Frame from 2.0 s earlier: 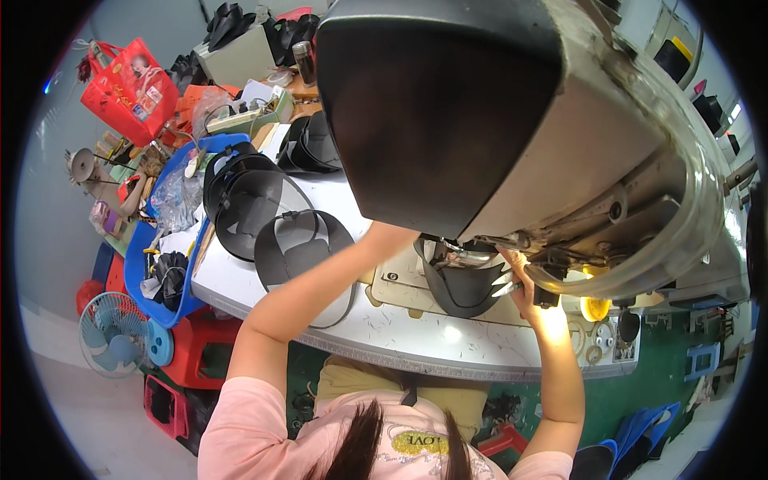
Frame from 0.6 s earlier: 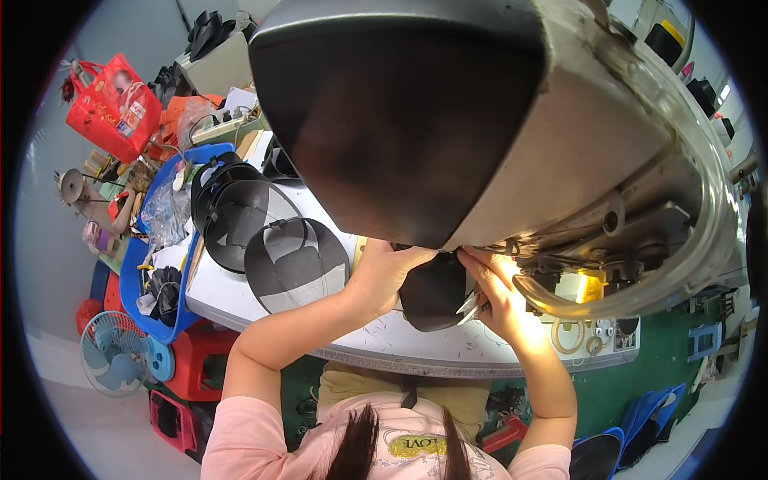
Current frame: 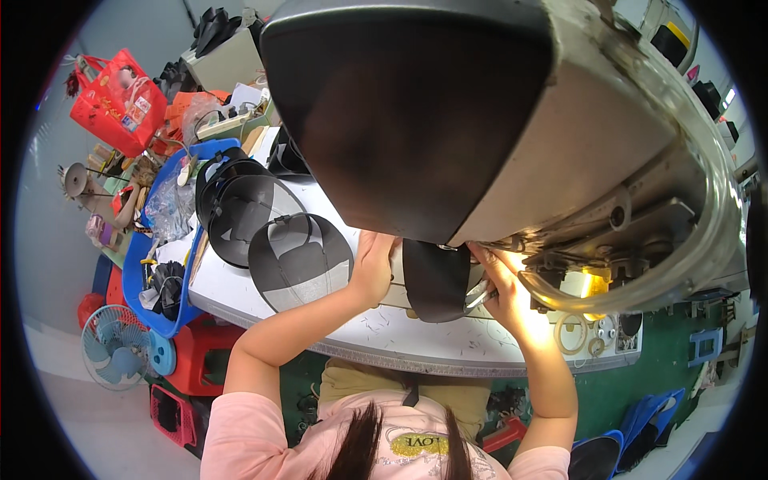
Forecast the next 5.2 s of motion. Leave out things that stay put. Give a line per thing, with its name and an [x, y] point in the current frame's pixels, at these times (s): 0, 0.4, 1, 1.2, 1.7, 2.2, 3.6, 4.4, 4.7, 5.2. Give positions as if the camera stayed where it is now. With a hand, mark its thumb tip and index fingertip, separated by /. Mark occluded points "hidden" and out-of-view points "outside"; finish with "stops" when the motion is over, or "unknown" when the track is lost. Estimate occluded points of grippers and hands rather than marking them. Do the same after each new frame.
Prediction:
black sun visor with tinted brim: [436, 278] [443, 273] [468, 264] [467, 265] [466, 259] [468, 253] hidden hidden hidden hidden
black sun visor with tinted brim: [300, 262] [300, 262] [300, 262] [300, 262] [300, 262] [300, 262] [392, 308] [457, 301] [455, 298] [455, 295]
metal thread snips: [480, 294] [425, 342] [491, 319] [491, 319] [485, 308] [487, 294] [376, 341] [495, 330] [495, 327] [508, 315]
left hand: [408, 234]/[403, 216] [413, 220]/[420, 222] [439, 280]/[442, 278] [440, 278]/[443, 276] [435, 266]/[436, 264] [433, 261]/[434, 261] [342, 318]/[349, 283] [433, 287]/[439, 275] [431, 288]/[436, 276] [425, 272]/[434, 259]
right hand: [494, 278]/[472, 243] [433, 319]/[445, 293] [520, 291]/[485, 271] [508, 293]/[475, 270] [501, 282]/[481, 263] [504, 274]/[478, 247] [366, 342]/[375, 336] [501, 321]/[484, 284] [506, 314]/[484, 280] [494, 304]/[502, 272]

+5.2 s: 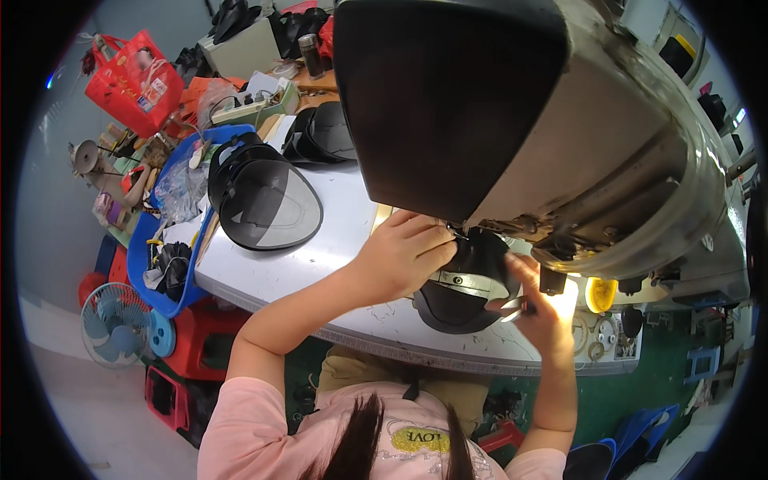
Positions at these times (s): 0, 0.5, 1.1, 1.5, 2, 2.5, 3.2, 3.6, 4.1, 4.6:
black sun visor with tinted brim: hidden hidden hidden [345, 131] [330, 128] stops
metal thread snips: [514, 310] hidden hidden hidden [509, 309] [509, 297] [511, 294] [511, 293] [510, 295] [472, 310]
left hand: [435, 262]/[445, 249] [444, 183]/[453, 170] [440, 136]/[437, 123] [321, 123]/[312, 116] [446, 286]/[442, 255] [452, 267]/[451, 255] stops
right hand: [500, 298]/[510, 266] [538, 224]/[542, 229] [505, 230]/[497, 216] [540, 257]/[544, 252] [480, 303]/[500, 263] [493, 275]/[492, 252] [495, 271]/[492, 249] [497, 269]/[492, 249] [498, 269]/[493, 250] [479, 271]/[474, 262]

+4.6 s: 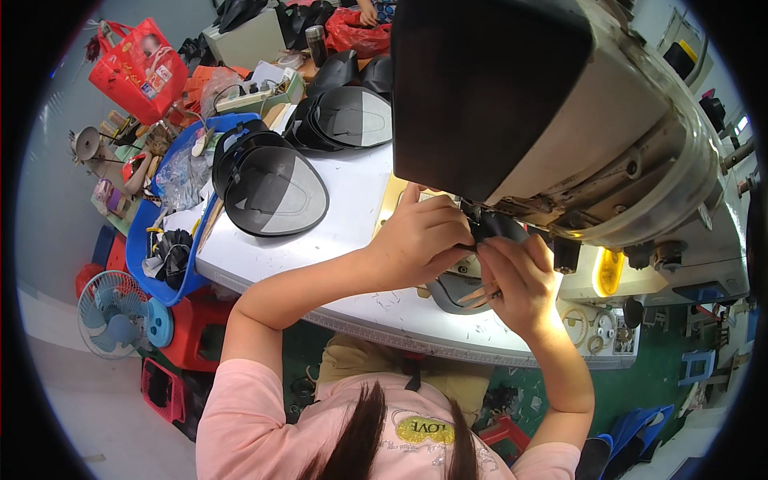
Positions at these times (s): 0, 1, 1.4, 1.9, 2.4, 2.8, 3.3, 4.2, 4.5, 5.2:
black sun visor with tinted brim: [468, 268] [477, 267] [474, 266] [470, 268] [470, 267] [467, 266] [464, 263] [457, 267] [458, 267] [493, 244]
metal thread snips: [480, 296] [508, 302] [506, 296] [504, 288] [502, 279] [503, 271] [504, 268] [483, 289] [483, 281] [469, 305]
left hand: [461, 253]/[461, 245] [457, 261]/[459, 259] [456, 255]/[460, 249] [450, 249]/[463, 242] [455, 239]/[459, 237] [455, 234]/[456, 231] [448, 217]/[449, 203] [464, 224]/[464, 204] [460, 210]/[457, 188] [450, 249]/[452, 249]
right hand: [487, 259]/[484, 249] [515, 283]/[498, 260] [518, 282]/[499, 254] [520, 276]/[502, 247] [517, 267]/[498, 238] [518, 255]/[494, 226] [519, 245]/[495, 221] [494, 283]/[487, 235] [498, 274]/[488, 229] [492, 282]/[482, 256]

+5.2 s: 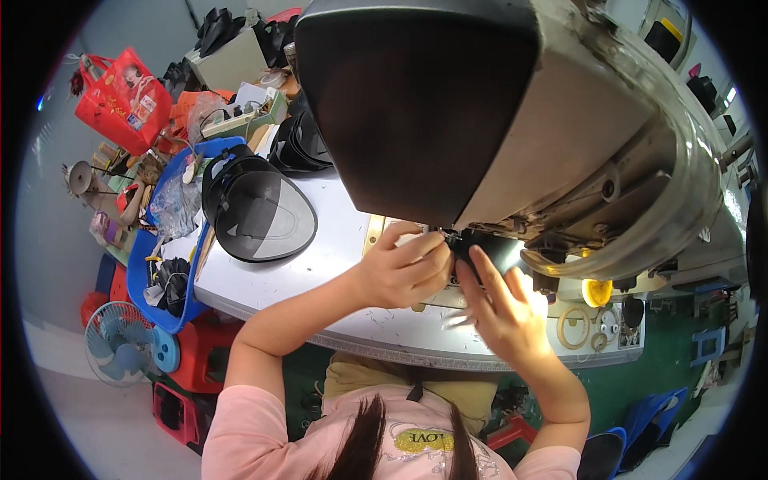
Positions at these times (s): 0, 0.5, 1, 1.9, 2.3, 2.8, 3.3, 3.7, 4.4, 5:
black sun visor with tinted brim: [263, 215] [263, 215] [263, 215] [262, 212] [267, 222] [365, 334] [469, 282] [470, 276] [455, 266] [455, 281]
metal thread snips: [460, 319] [492, 314] [488, 301] [518, 292] [424, 329] [463, 333] [505, 335] [512, 327] hidden hidden
left hand: [437, 264]/[439, 264] [447, 274]/[450, 268] [442, 263]/[446, 255] [242, 199]/[235, 192] [240, 217]/[231, 217] [334, 348]/[361, 291] [436, 278]/[443, 272] [437, 279]/[448, 269] [414, 238]/[426, 224] [422, 181]/[431, 165]
right hand: [483, 294]/[470, 270] [507, 295]/[483, 269] [505, 284]/[482, 257] [521, 267]/[506, 247] [415, 309]/[409, 285] [411, 355]/[402, 341] [479, 326]/[499, 278] [514, 305]/[499, 271] [514, 269]/[520, 254] [508, 265]/[504, 257]

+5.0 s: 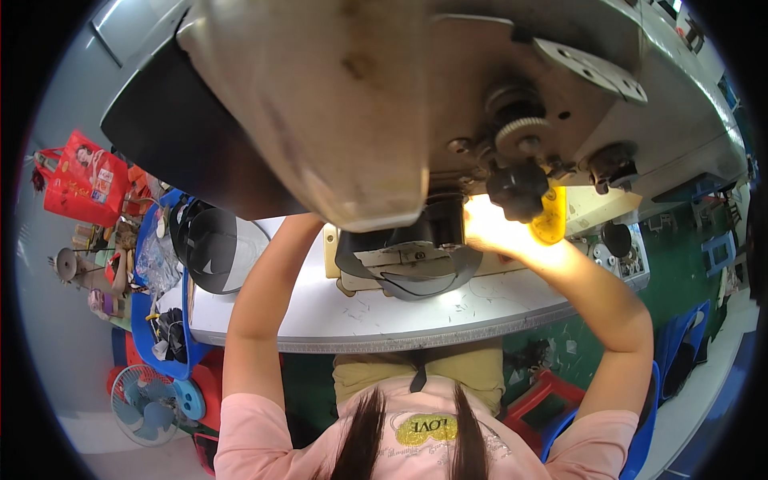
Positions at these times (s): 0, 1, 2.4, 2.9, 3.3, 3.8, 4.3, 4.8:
black sun visor with tinted brim: hidden hidden hidden hidden hidden [278, 158] [237, 166] [237, 166]
left hand: [359, 167]/[364, 149] [364, 174]/[370, 157] [347, 172]/[350, 155] [363, 183]/[363, 165] [367, 173]/[366, 156] [279, 143]/[270, 138] [314, 174]/[296, 158] [393, 250]/[377, 238]
right hand: [454, 226]/[451, 219] [434, 203]/[450, 200] [469, 198]/[466, 177] [442, 211]/[435, 194] [447, 203]/[438, 197] [496, 206]/[487, 191] [500, 233]/[491, 215] [450, 235]/[429, 218]

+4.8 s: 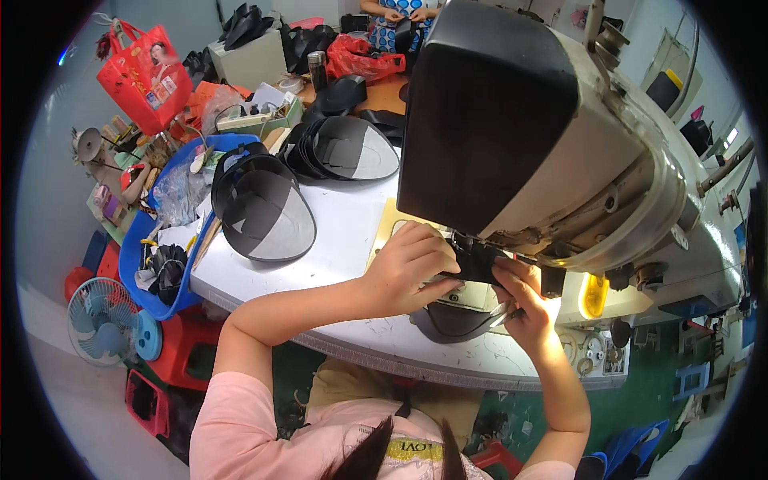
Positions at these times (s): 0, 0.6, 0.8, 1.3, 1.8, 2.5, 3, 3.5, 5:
metal thread snips: [502, 313] [508, 306] [508, 304] [480, 306] [479, 309] [480, 309] [494, 331] [497, 321] [495, 297]
left hand: [454, 285]/[450, 270] [454, 280]/[448, 265] [456, 278]/[452, 265] [453, 278]/[451, 264] [454, 277]/[454, 264] [451, 279]/[453, 269] [442, 295]/[453, 285] [443, 291]/[454, 277] [447, 259]/[450, 256]
right hand: [497, 289]/[493, 269] [502, 281]/[496, 261] [500, 283]/[496, 263] [484, 285]/[478, 262] [481, 274]/[477, 267] [482, 292]/[473, 267] [505, 310]/[485, 285] [503, 309]/[487, 283] [509, 277]/[484, 255]

